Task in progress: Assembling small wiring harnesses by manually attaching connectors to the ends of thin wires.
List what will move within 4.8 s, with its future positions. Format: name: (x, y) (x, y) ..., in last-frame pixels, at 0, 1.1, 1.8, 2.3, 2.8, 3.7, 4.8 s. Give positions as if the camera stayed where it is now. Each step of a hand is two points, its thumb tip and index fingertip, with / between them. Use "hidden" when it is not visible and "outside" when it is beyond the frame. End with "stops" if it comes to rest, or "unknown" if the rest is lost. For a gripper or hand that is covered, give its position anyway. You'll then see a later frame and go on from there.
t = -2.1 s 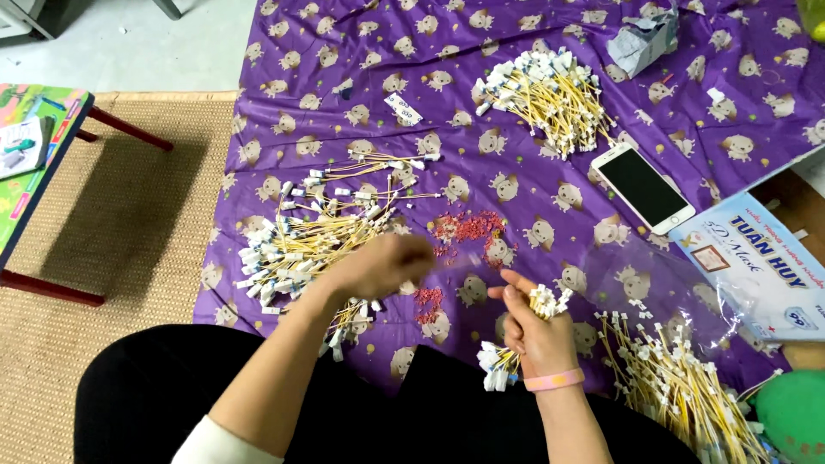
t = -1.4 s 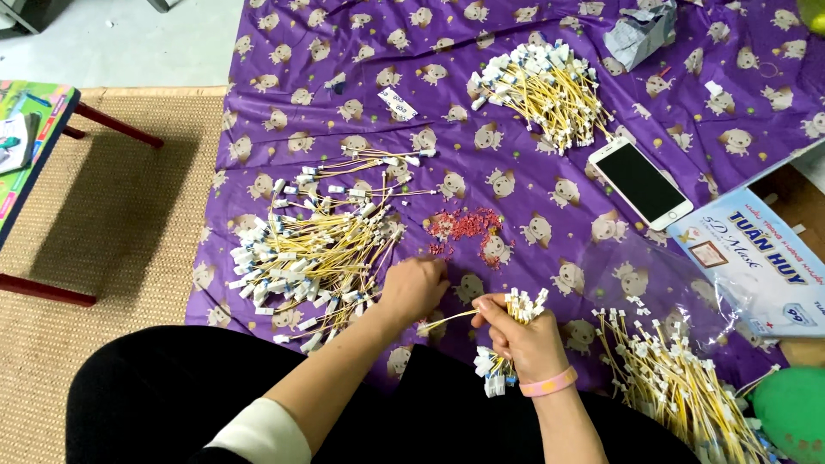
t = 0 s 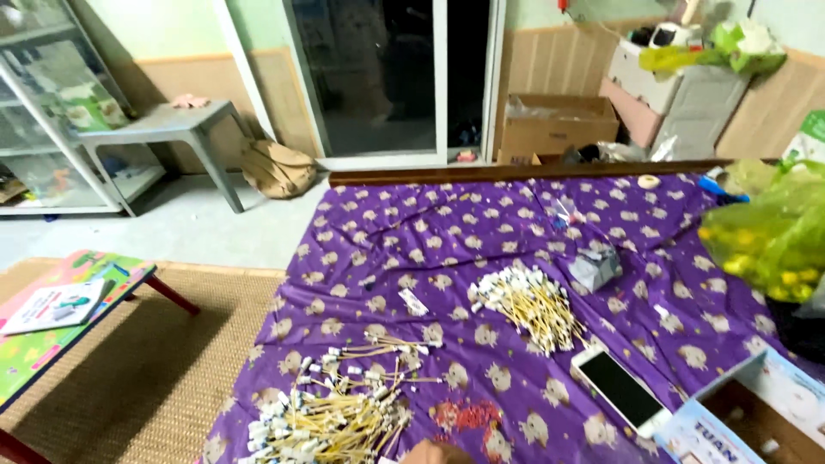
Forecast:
single yellow wire with white connector: hidden hidden hidden hidden (405, 443) outside outside

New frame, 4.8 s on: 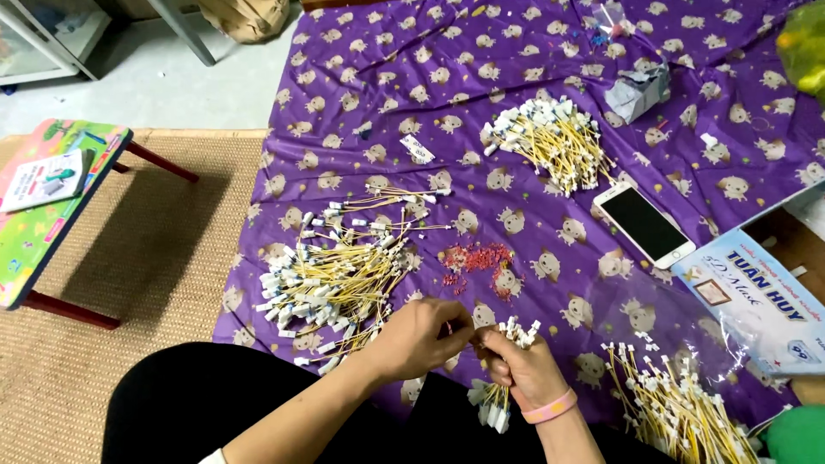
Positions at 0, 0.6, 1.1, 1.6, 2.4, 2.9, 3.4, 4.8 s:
single yellow wire with white connector: (464, 338) (465, 338) (467, 337) (469, 338) (468, 336) (464, 350) (485, 382) hidden
left hand: (467, 337)/(467, 337) (470, 336)/(476, 328) (470, 341)/(476, 330) (467, 343)/(477, 339) (474, 350)/(473, 336) (428, 256)/(433, 259) (427, 210)/(426, 203) unknown
right hand: (486, 335)/(479, 339) (488, 335)/(484, 337) (489, 337)/(482, 336) (489, 334)/(480, 342) (479, 340)/(476, 341) (517, 317)/(505, 331) (510, 316)/(511, 321) unknown

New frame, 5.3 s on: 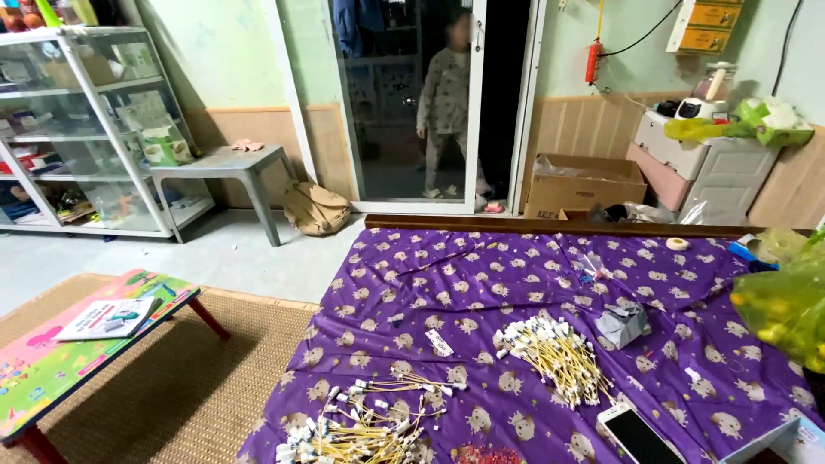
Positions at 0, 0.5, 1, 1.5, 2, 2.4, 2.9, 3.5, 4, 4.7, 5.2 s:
small bunch of yellow wires: (410, 383) (410, 383) (410, 383) (410, 383) (410, 383) (410, 383) (431, 398) (397, 378) (384, 453) hidden hidden

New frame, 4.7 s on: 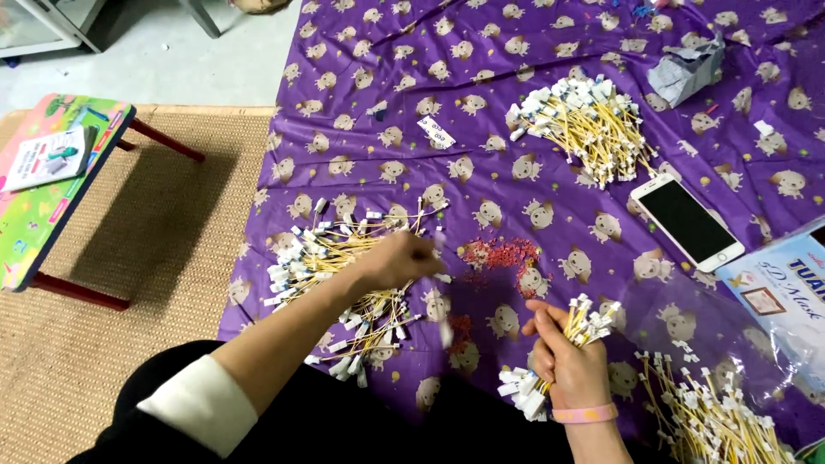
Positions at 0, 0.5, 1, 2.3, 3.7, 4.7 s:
bundle of yellow wires with white connectors: (557, 357) (541, 374) (551, 378) (561, 378) (550, 388) (543, 391)
single yellow wire with white connector: (437, 294) (456, 400) (474, 385) (498, 375) (509, 351) (507, 352)
left hand: (442, 271)/(429, 281) (481, 382)/(462, 382) (462, 335)/(460, 328) (510, 322)/(503, 316) (511, 354)/(517, 349) (512, 365)/(511, 350)
right hand: (540, 317)/(531, 303) (509, 345)/(501, 332) (515, 349)/(511, 352) (533, 342)/(523, 343) (526, 350)/(513, 351) (514, 359)/(504, 355)

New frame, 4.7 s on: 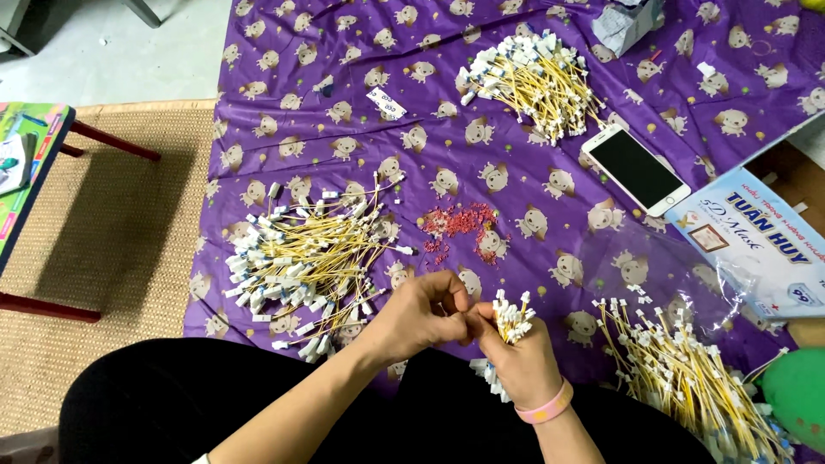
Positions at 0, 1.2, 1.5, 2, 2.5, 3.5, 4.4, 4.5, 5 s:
bundle of yellow wires with white connectors: (503, 351) (511, 341) (507, 339) (512, 342) (551, 330) (512, 342) (516, 340) stops
single yellow wire with white connector: hidden (436, 251) (436, 248) (447, 255) (477, 259) (471, 305) (481, 298) (482, 298) (482, 306)
left hand: (468, 329)/(465, 314) (427, 233)/(427, 238) (432, 235)/(432, 241) (434, 247)/(435, 251) (407, 276)/(405, 279) (468, 309)/(472, 308) (471, 301)/(477, 295) (469, 301)/(475, 294) (472, 312)/(483, 304)
right hand: (472, 324)/(463, 321) (496, 294)/(478, 281) (479, 304)/(470, 294) (491, 303)/(483, 294) (539, 283)/(528, 278) (492, 306)/(482, 307) (502, 293)/(493, 304) (501, 297)/(491, 306) (497, 306)/(487, 310)

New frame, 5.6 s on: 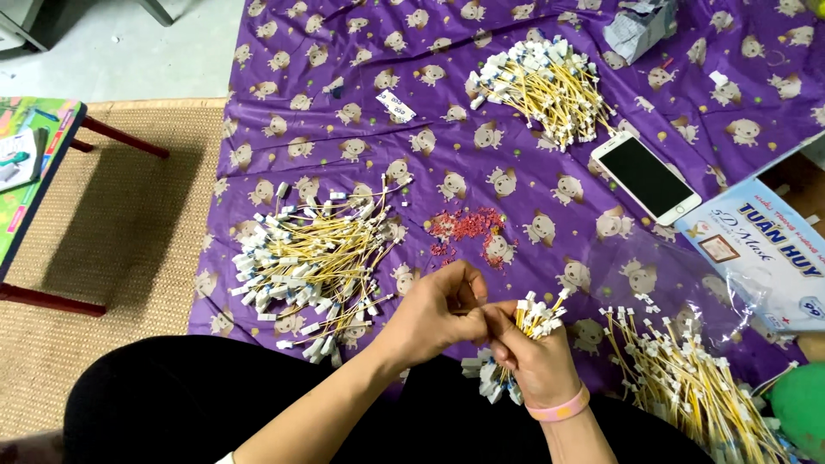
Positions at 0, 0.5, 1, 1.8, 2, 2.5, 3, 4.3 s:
bundle of yellow wires with white connectors: (517, 351) (533, 338) (530, 337) (549, 349) (545, 357) (525, 348) (511, 358) (516, 365)
single yellow wire with white connector: (482, 316) (492, 331) hidden hidden hidden hidden hidden hidden
single yellow wire with white connector: hidden (378, 190) (353, 157) (479, 320) (477, 342) (453, 335) (453, 341) (482, 326)
left hand: (483, 323)/(483, 304) (378, 200)/(377, 200) (353, 137)/(362, 130) (440, 294)/(442, 296) (462, 296)/(464, 300) (478, 289)/(481, 290) (470, 330)/(481, 315) (476, 332)/(488, 323)
right hand: (492, 318)/(484, 318) (539, 284)/(523, 302) (525, 288)/(503, 294) (524, 313)/(512, 307) (521, 317)/(513, 318) (504, 306)/(495, 308) (494, 319)/(488, 323) (497, 324)/(484, 324)

